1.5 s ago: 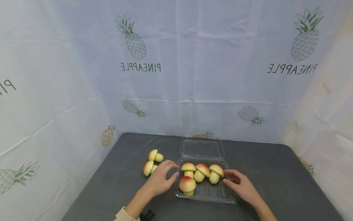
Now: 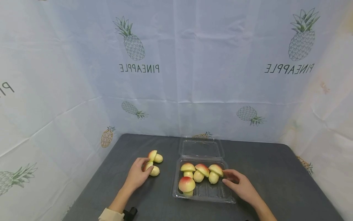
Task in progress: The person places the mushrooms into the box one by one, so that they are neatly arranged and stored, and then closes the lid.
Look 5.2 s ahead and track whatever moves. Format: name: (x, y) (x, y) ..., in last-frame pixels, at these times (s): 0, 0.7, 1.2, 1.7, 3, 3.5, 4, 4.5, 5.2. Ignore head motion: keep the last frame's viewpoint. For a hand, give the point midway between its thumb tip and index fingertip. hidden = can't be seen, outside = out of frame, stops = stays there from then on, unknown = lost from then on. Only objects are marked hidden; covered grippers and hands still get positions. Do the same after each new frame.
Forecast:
yellow toy mushroom with red cap: (152, 169) (151, 169) (153, 166) (158, 165) (184, 167) (193, 172) (201, 176) (203, 182) (205, 187)
left hand: (151, 165) (151, 167) (154, 164) (161, 163) (188, 167) (198, 171) (206, 176) (209, 182) (207, 188)

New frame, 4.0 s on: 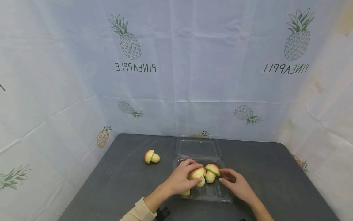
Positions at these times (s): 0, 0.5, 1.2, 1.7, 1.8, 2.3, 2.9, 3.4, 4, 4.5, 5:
yellow toy mushroom with red cap: (197, 176) (200, 182) (202, 186) stops
left hand: (203, 176) (206, 182) (204, 187) (194, 177) (191, 175) (175, 164) (160, 158) (154, 154) stops

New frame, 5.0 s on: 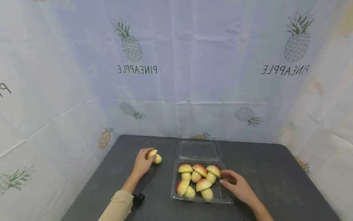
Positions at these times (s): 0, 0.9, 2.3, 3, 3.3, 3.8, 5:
yellow toy mushroom with red cap: (154, 156) (165, 155) (188, 162) (200, 167) (204, 170) (211, 174) (217, 184)
left hand: (154, 153) (166, 151) (192, 158) (203, 164) (208, 166) (215, 171) (223, 183)

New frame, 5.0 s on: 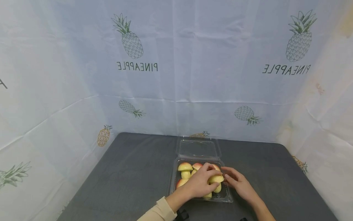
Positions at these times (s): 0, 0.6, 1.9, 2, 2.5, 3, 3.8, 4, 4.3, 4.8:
left hand: (222, 181) (223, 189) (183, 166) (181, 165) (178, 156) (180, 151) (180, 150) (180, 149) (179, 146) (177, 139)
right hand: (224, 172) (224, 173) (227, 176) (227, 174) (229, 164) (226, 154) (223, 154) (223, 153) (225, 149) (227, 144)

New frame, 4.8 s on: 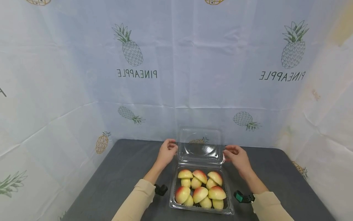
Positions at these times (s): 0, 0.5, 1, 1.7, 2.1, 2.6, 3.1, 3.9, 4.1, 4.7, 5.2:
yellow toy mushroom with red cap: (184, 196) (184, 196) (184, 196) (184, 196) (184, 196) (184, 196) (184, 196) (184, 196) (184, 196) (184, 189) (184, 188)
yellow toy mushroom with red cap: (202, 197) (202, 197) (202, 197) (202, 197) (202, 197) (202, 197) (202, 197) (202, 197) (202, 197) (201, 190) (201, 190)
yellow toy mushroom with red cap: (217, 196) (217, 196) (217, 196) (217, 196) (217, 196) (217, 196) (217, 196) (217, 196) (217, 196) (215, 190) (215, 189)
clear plastic clamshell box: (201, 180) (201, 180) (201, 182) (201, 184) (201, 185) (201, 187) (202, 188) (201, 189) (201, 188) (200, 182) (200, 181)
left hand: (176, 145) (176, 141) (175, 136) (174, 144) (174, 152) (173, 165) (173, 177) (174, 183) (174, 182) (175, 173) (180, 179)
right hand: (227, 150) (229, 146) (231, 143) (234, 149) (235, 156) (233, 167) (231, 181) (230, 187) (229, 186) (227, 181) (227, 180)

